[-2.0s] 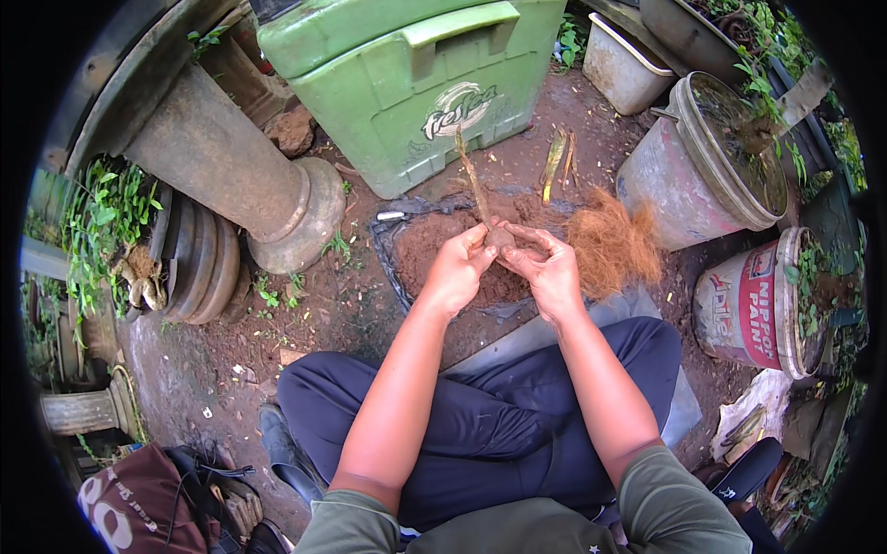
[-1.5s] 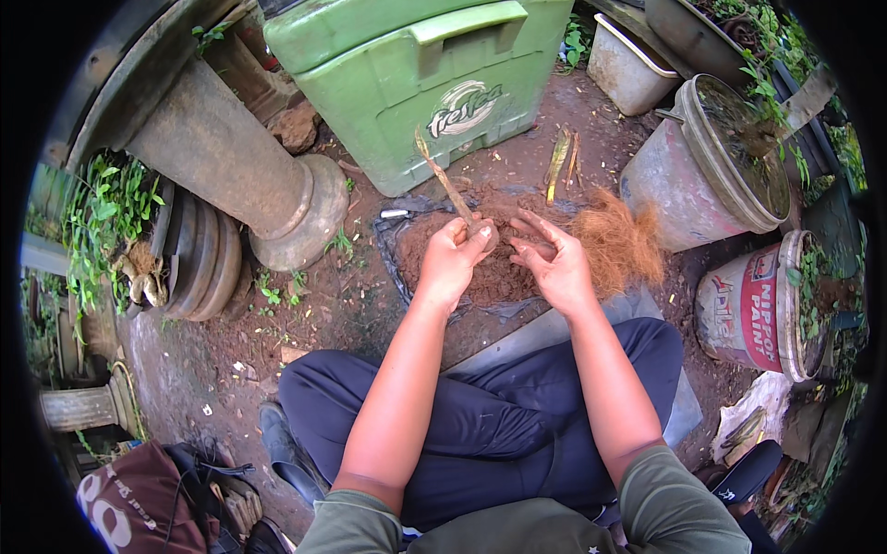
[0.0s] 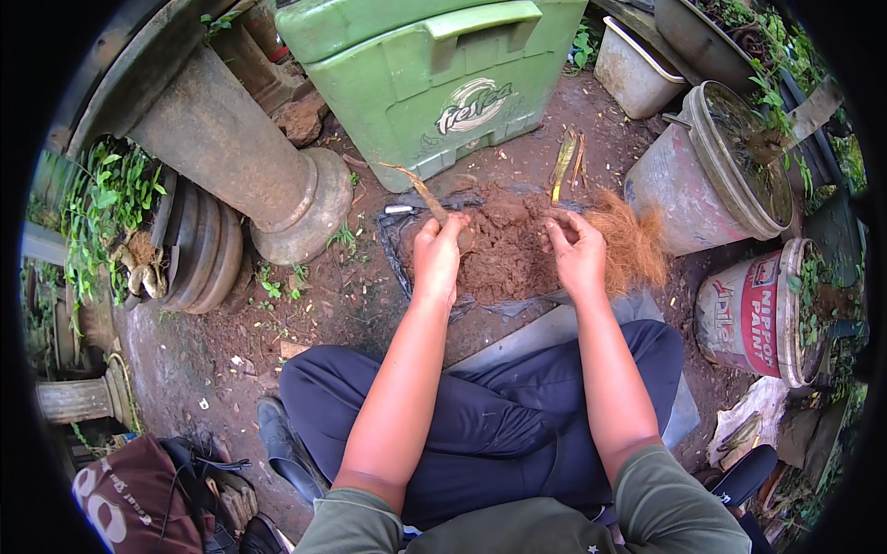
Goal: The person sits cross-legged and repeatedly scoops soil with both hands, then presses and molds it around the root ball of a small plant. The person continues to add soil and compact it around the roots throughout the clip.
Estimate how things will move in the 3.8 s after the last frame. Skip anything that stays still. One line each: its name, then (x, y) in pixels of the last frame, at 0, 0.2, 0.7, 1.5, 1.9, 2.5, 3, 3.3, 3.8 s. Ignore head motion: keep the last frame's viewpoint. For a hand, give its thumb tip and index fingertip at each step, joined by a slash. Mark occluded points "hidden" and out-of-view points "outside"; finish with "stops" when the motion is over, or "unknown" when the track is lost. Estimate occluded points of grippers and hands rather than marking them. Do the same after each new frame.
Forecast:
small plant with soil-covered root ball: (443, 217) (445, 213) (445, 213) (444, 214) (444, 214) (446, 215) (448, 215) (451, 214) (482, 214)
left hand: (457, 213)/(463, 213) (457, 211)/(463, 211) (458, 212)/(464, 213) (458, 212)/(465, 215) (459, 213)/(466, 214) (461, 214)/(467, 217) (465, 214)/(470, 216) (463, 218)/(469, 211) (485, 222)/(486, 205)
right hand: (548, 227)/(546, 215) (530, 258)/(528, 237) (518, 270)/(519, 243) (521, 257)/(528, 242) (523, 248)/(530, 243) (540, 246)/(537, 234) (546, 234)/(544, 218) (566, 224)/(562, 212) (529, 244)/(527, 223)

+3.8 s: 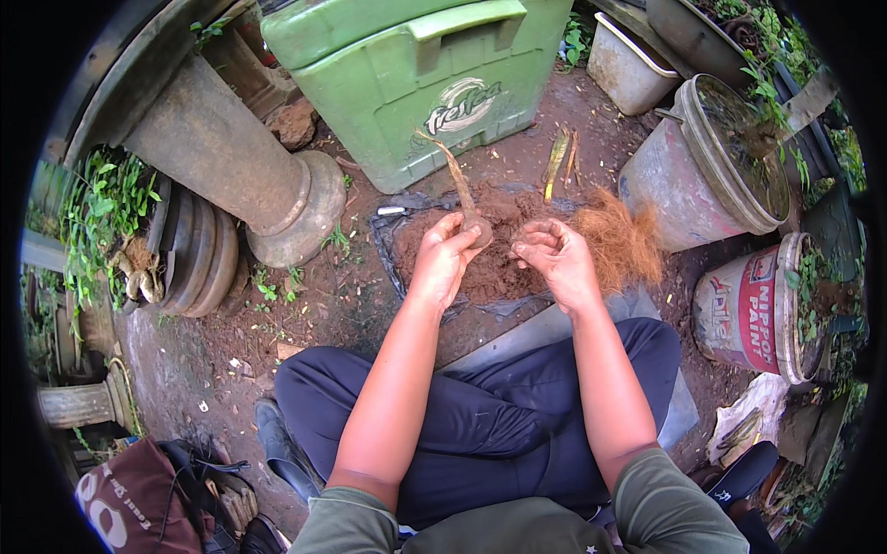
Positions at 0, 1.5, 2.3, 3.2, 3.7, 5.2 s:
small plant with soil-covered root ball: (473, 219) (476, 222) (498, 230) (501, 229) (510, 230) (510, 221)
left hand: (476, 227)/(477, 210) (483, 228)/(476, 218) (494, 238)/(495, 228) (501, 245)/(495, 222) (504, 256)/(500, 221) (492, 233)/(493, 220)
right hand: (520, 248)/(518, 227) (518, 267)/(519, 261) (499, 254)/(504, 220) (523, 236)/(507, 221) (530, 235)/(510, 223) (512, 241)/(500, 225)

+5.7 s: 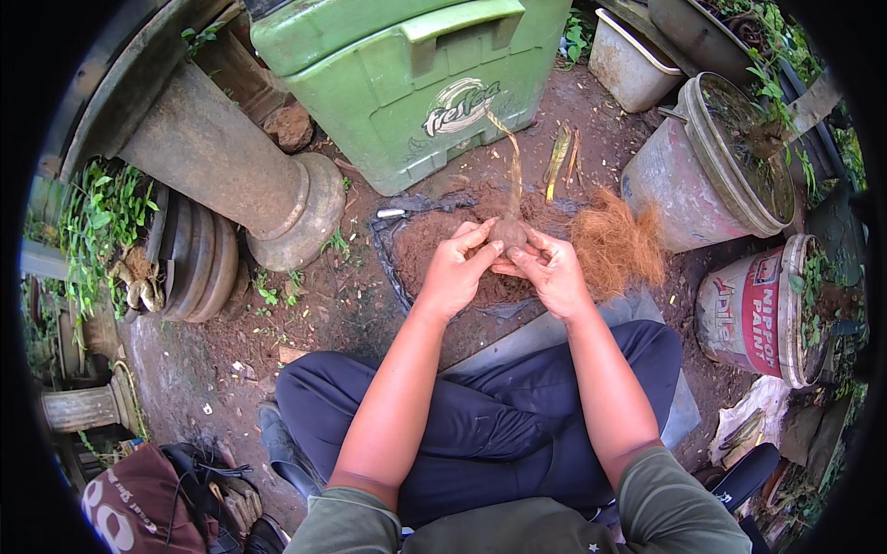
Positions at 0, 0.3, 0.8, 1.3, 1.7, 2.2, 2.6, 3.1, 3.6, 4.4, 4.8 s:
small plant with soil-covered root ball: (511, 223) (515, 224) (548, 239) (542, 236) (508, 245) (518, 249) (503, 247) (503, 240) (461, 230) stops
left hand: (500, 245)/(502, 226) (504, 247)/(505, 224) (505, 255)/(502, 228) (498, 261)/(506, 239) (506, 246)/(501, 240) (519, 256)/(516, 249) (502, 239)/(505, 236) (497, 239)/(501, 236) (454, 220)/(465, 215) stops
right hand: (513, 250)/(503, 227) (519, 247)/(505, 228) (533, 236)/(523, 237) (520, 234)/(519, 246) (504, 264)/(508, 256) (511, 259)/(513, 265) (498, 265)/(501, 241) (502, 262)/(516, 240) (509, 296)/(522, 286) (529, 277)/(538, 265) (553, 242)/(542, 229)

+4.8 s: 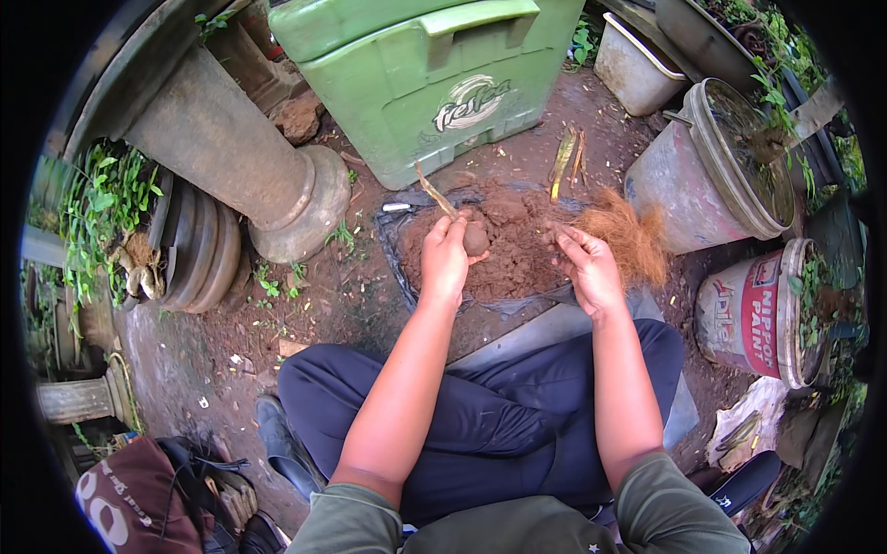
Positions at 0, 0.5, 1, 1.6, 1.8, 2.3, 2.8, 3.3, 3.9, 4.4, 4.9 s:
small plant with soil-covered root ball: (467, 229) (468, 229) (478, 229) (497, 225) (496, 225) (495, 225) (490, 223) (469, 215) (488, 222) (493, 223) (497, 228)
left hand: (461, 217)/(471, 212) (458, 216)/(472, 211) (469, 223)/(486, 212) (509, 236)/(511, 223) (509, 235)/(507, 222) (503, 231)/(501, 219) (502, 233)/(502, 219) (484, 222)/(478, 205) (502, 232)/(498, 215) (506, 235)/(504, 215) (507, 235)/(511, 216)
right hand: (559, 239)/(549, 226) (562, 229)/(556, 226) (540, 237)/(536, 230) (524, 249)/(520, 237) (530, 248)/(528, 232) (530, 250)/(529, 231) (534, 247)/(533, 226) (542, 250)/(551, 223) (542, 248)/(542, 238) (533, 245)/(539, 220) (519, 243)/(520, 217)

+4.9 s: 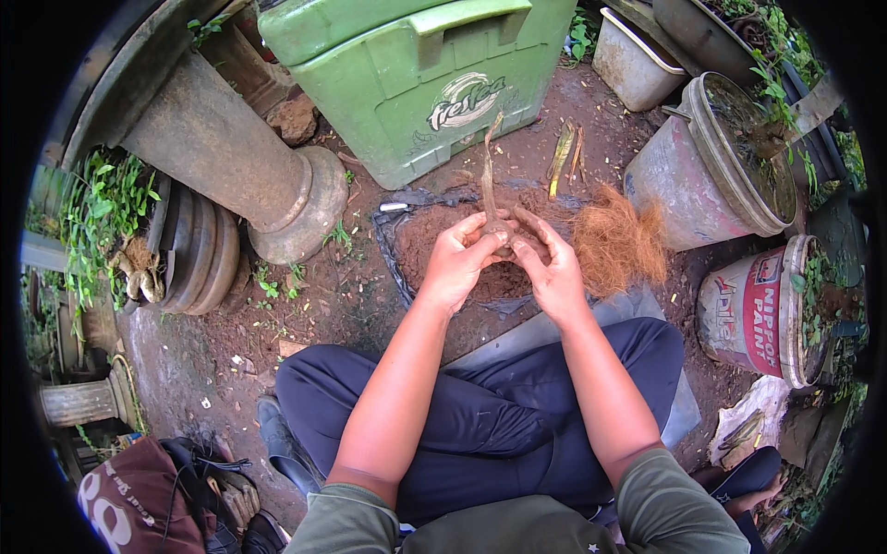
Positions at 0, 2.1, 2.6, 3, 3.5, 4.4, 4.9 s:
small plant with soil-covered root ball: (493, 227) (515, 249) (515, 244) (521, 238) (520, 233) (520, 237) (515, 229)
left hand: (503, 234)/(507, 215) (511, 272)/(522, 236) (513, 267)/(517, 236) (511, 265)/(519, 230) (510, 259)/(517, 225) (509, 267)/(515, 227) (506, 257)/(512, 221)
right hand: (516, 242)/(516, 215) (537, 253)/(525, 241) (536, 252)/(525, 236) (533, 239)/(525, 233) (535, 244)/(523, 227) (539, 241)/(523, 225) (529, 246)/(518, 225)

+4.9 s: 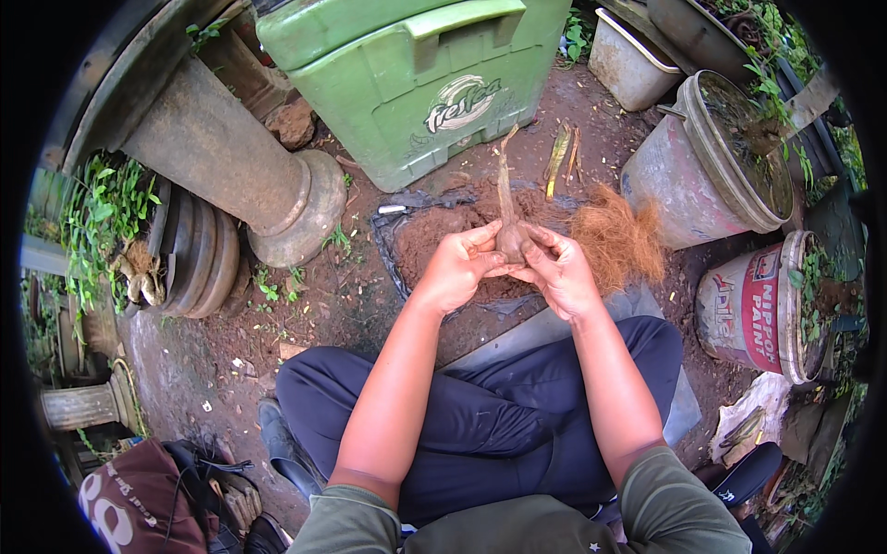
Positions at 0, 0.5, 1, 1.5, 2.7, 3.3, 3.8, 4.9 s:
left hand: (503, 257)/(509, 222) (503, 257)/(509, 225) (505, 252)/(508, 218) (506, 265)/(509, 231) (502, 242)/(507, 231) (494, 236)/(504, 227) (499, 248)/(508, 238) (503, 245)/(506, 236)
right hand: (526, 246)/(515, 225) (530, 244)/(514, 223) (518, 257)/(511, 217) (523, 251)/(510, 245) (511, 249)/(500, 248) (522, 241)/(512, 235) (506, 251)/(502, 237) (498, 260)/(502, 248)

